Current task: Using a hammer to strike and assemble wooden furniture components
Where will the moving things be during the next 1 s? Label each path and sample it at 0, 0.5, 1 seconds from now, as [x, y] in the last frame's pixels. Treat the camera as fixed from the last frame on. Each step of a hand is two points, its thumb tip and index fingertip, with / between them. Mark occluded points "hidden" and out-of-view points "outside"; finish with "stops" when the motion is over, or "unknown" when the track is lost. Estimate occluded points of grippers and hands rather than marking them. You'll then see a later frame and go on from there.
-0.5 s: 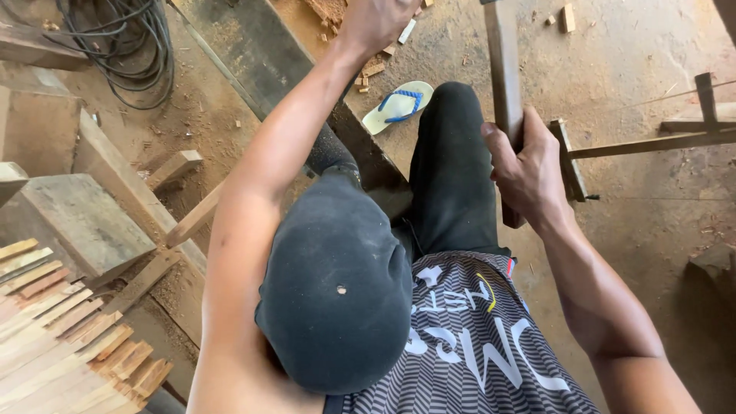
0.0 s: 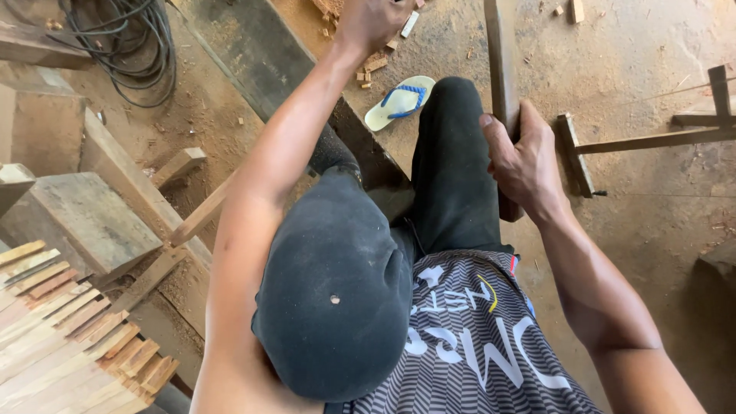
wooden-handled hammer: [504, 80] [471, 58] [483, 62]
right hand: [485, 118]/[505, 137] [453, 75]/[465, 90] [469, 86]/[477, 104]

